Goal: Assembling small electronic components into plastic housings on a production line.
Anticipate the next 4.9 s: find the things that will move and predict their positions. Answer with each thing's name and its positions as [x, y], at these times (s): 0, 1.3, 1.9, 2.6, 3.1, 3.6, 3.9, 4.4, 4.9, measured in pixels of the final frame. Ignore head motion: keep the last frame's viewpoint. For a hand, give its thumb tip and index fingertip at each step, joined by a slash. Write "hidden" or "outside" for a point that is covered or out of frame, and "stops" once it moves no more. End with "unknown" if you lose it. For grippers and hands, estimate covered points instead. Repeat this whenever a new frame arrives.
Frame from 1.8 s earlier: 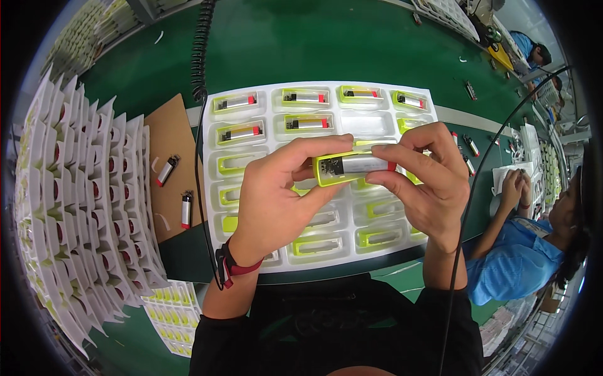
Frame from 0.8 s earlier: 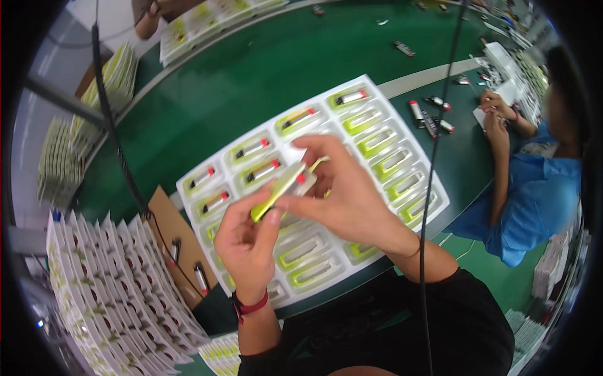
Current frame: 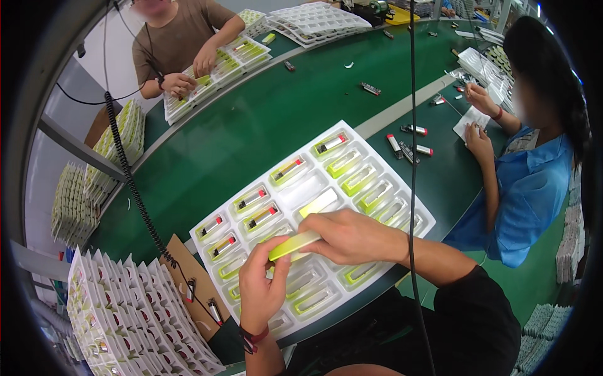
lime-and-white plastic housing: [296, 246] [276, 267] [281, 265] [272, 233] [266, 237] [242, 246] [242, 260] [259, 249] [285, 248]
silver battery module with red cap: hidden [271, 258] [274, 250] [271, 230] [268, 234] [296, 212] [289, 223] [292, 213] [304, 200]
left hand: [285, 256]/[282, 240] [264, 256]/[228, 231] [266, 264]/[238, 240] [271, 252]/[243, 224] [271, 252]/[240, 223] [244, 254]/[232, 230] [257, 251]/[255, 233] [248, 247]/[247, 221] [284, 264]/[262, 241]
right hand: [305, 250]/[305, 232] [299, 267]/[279, 257] [293, 263]/[283, 235] [286, 231]/[291, 204] [288, 240]/[279, 219] [300, 217]/[285, 207] [301, 232]/[285, 213] [298, 228]/[295, 216] [305, 216]/[306, 195]

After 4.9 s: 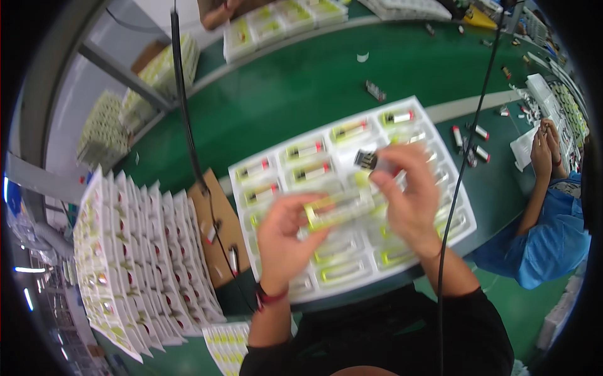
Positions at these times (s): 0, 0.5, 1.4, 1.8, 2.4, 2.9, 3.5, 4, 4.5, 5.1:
lime-and-white plastic housing: [339, 209] [340, 206] [330, 196] [321, 196] [337, 197] [340, 203] [344, 208] [345, 236] [345, 229] [364, 156]
silver battery module with red cap: [377, 163] [348, 203] [334, 195] [324, 193] hidden hidden hidden [338, 217] [353, 181] [363, 156]
left hand: [332, 225]/[317, 195] [333, 224]/[314, 195] [328, 215]/[307, 195] [322, 213]/[295, 199] [327, 211]/[324, 187] [326, 211]/[328, 193] [324, 216]/[328, 186] [327, 223]/[312, 191] [322, 224]/[317, 208] [277, 120]/[261, 120]
right hand: [373, 180]/[380, 158] [369, 210]/[355, 192] [351, 201]/[353, 175] [338, 200]/[350, 178] [347, 206]/[352, 176] [349, 209]/[353, 189] [359, 214]/[360, 195] [365, 232]/[362, 213] [368, 237]/[364, 205] [375, 150]/[372, 145]

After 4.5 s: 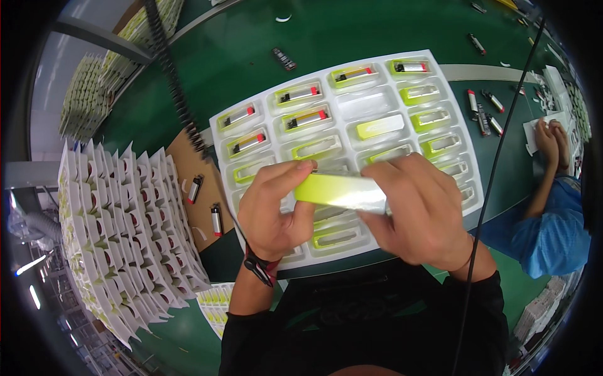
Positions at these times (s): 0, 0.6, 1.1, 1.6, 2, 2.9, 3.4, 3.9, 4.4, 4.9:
lime-and-white plastic housing: [343, 193] [366, 106] [362, 102] stops
silver battery module with red cap: [355, 134] [365, 106] [363, 101] stops
silver battery module with red cap: [284, 59] [284, 59] [315, 50] [364, 128] [343, 139] [346, 153] [350, 163] [355, 155] [359, 146] [351, 151]
left hand: [315, 185]/[311, 166] [266, 63]/[247, 63] [316, 62]/[298, 29] [331, 148]/[327, 103] [315, 150]/[310, 123] [312, 167]/[316, 138] [320, 163]/[326, 130] [306, 136]/[300, 111] [340, 158]/[329, 111] [341, 160]/[329, 110]
right hand: [370, 204]/[370, 167] [380, 101]/[377, 94] [366, 129]/[373, 81] [375, 148]/[375, 114] [367, 154]/[362, 120] [367, 169]/[364, 145] [369, 181]/[374, 163] [348, 167]/[342, 132] [383, 169]/[375, 126] [370, 173]/[365, 147]

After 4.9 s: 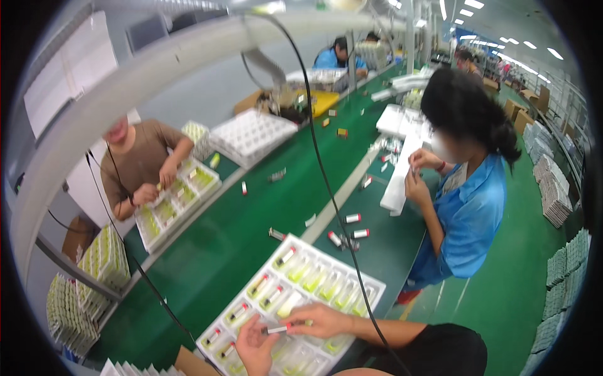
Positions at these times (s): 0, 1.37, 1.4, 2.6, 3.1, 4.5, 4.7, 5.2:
silver battery module with red cap: [277, 329] [325, 280] [324, 279] [250, 314] [251, 314] hidden hidden hidden
lime-and-white plastic housing: [298, 267] [303, 265] [300, 264] [244, 316] [243, 317] [265, 330] [266, 335] [273, 337]
left hand: [278, 334]/[256, 315] [301, 277]/[294, 270] [302, 277]/[295, 268] [254, 326]/[236, 309] [256, 328]/[238, 312] [268, 339]/[260, 327] [268, 341]/[262, 334] [273, 347]/[270, 336]
right hand: [292, 332]/[283, 323] [331, 290]/[325, 283] [331, 286]/[325, 279] [261, 315]/[246, 303] [262, 311]/[251, 301] [276, 334]/[274, 325] [274, 337]/[275, 329] [281, 340]/[277, 332]

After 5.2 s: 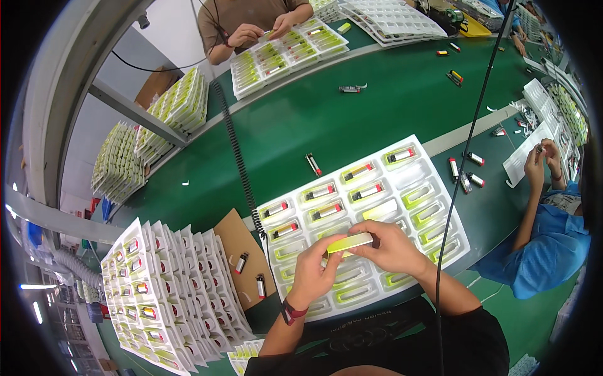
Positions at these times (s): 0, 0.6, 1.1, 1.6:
silver battery module with red cap: hidden hidden [260, 162] [357, 208]
lime-and-white plastic housing: [350, 243] [347, 241] [259, 163] [356, 209]
left hand: [340, 252]/[343, 238] [334, 246]/[341, 231] [256, 165]/[254, 169] [341, 209]/[342, 202]
right hand: [353, 248]/[353, 236] [349, 247]/[350, 235] [385, 239]/[385, 225] [373, 224]/[365, 200]

